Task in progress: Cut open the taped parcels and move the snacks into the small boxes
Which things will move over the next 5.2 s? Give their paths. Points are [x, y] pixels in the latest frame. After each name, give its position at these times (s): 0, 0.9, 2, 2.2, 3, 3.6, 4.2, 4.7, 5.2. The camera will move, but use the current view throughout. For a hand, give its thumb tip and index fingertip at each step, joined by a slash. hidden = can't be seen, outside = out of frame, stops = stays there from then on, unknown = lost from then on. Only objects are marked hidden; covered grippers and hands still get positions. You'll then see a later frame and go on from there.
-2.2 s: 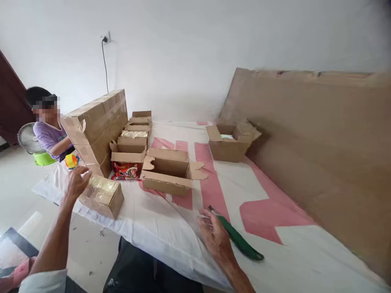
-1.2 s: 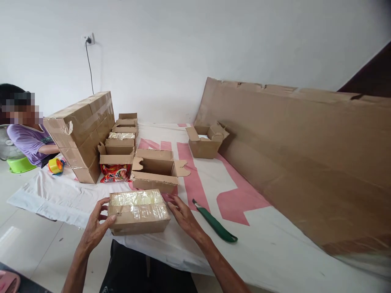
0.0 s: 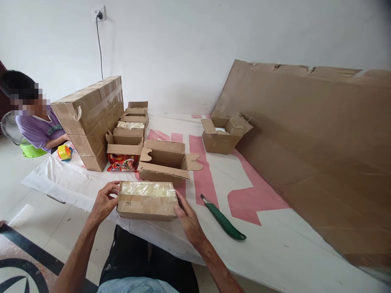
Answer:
green utility knife: [223, 219] [223, 219] [223, 219] [223, 219] [228, 205] [162, 183] [169, 180] [200, 172] [178, 177]
left hand: [123, 197]/[120, 195] [119, 199]/[116, 201] [125, 204]/[129, 192] [126, 205]/[129, 189] [124, 197]/[129, 187] [127, 200]/[131, 187] [125, 200]/[130, 187] [129, 198]/[131, 185] [129, 200]/[131, 185]
right hand: [174, 203]/[172, 188] [176, 211]/[174, 192] [169, 202]/[167, 184] [168, 202]/[167, 184] [230, 210]/[227, 216] [161, 183]/[159, 188] [168, 180]/[180, 187] [197, 173]/[196, 179] [178, 178]/[179, 184]

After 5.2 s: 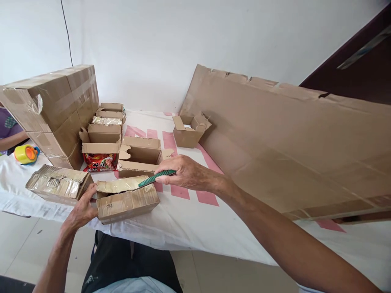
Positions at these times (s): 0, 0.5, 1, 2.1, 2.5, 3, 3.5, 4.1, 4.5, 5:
green utility knife: [157, 177] [133, 178] hidden [161, 181] [142, 177] [178, 173] [185, 200] [222, 203] stops
left hand: [108, 206]/[110, 189] [107, 206]/[111, 190] [105, 208]/[110, 188] [108, 208]/[113, 192] [106, 208]/[113, 193] [106, 207]/[110, 186] [106, 207]/[110, 180] [107, 206]/[114, 188] [109, 205]/[115, 187] [111, 204]/[117, 186]
right hand: [158, 178]/[158, 183] [147, 178]/[149, 183] unknown

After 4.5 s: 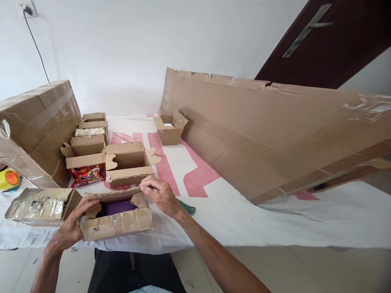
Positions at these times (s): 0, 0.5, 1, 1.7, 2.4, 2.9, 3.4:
right hand: [141, 187]/[140, 190] [143, 185]/[143, 192] [143, 180]/[141, 186] [143, 186]/[139, 188] [142, 182]/[140, 189] [140, 185]/[141, 190] [141, 186]/[143, 193]

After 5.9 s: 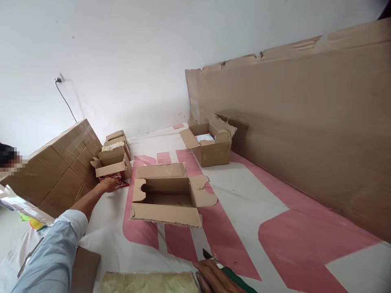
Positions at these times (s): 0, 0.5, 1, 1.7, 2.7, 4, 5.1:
small cardboard box with yellowish tape: [150, 285] [150, 285] [150, 285] [150, 285] outside outside outside
open cardboard box with notched flaps: [166, 195] [166, 195] [166, 195] [110, 173] [109, 177] stops
small open cardboard box: [112, 164] [113, 158] [114, 152] [114, 152] [114, 152] hidden hidden

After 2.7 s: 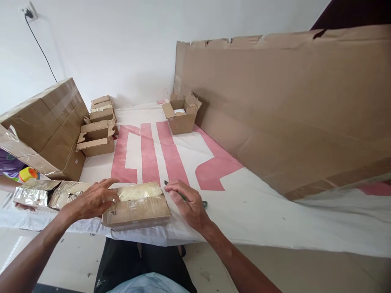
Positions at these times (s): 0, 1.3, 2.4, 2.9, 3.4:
small cardboard box with yellowish tape: [136, 207] [148, 211] [150, 214] [155, 214] [150, 214]
left hand: [110, 201]/[118, 206] [109, 209]/[120, 203] [125, 220]/[124, 197] [130, 221]/[123, 193] [130, 222]/[119, 195]
right hand: [168, 191]/[164, 192] [160, 213]/[163, 194] [148, 210]/[144, 205] [150, 210]/[145, 201] [137, 198]/[142, 207]

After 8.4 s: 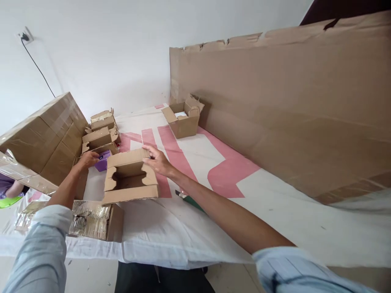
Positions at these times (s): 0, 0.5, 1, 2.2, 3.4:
small cardboard box with yellowish tape: [131, 177] [107, 166] [101, 164] [96, 172] [96, 172]
green utility knife: [191, 201] [191, 201] [191, 201] [194, 214] [120, 233]
worn cardboard parcel with clear tape: [95, 221] [95, 221] [95, 221] [138, 226] [141, 229]
left hand: [102, 159]/[100, 157] [107, 176]/[107, 175] [102, 175]/[102, 169] [101, 233]/[105, 226] [112, 230]/[117, 232]
right hand: [144, 159]/[140, 147] [124, 155]/[122, 141] [190, 190]/[188, 181] [203, 216]/[203, 212] [144, 218]/[143, 221]

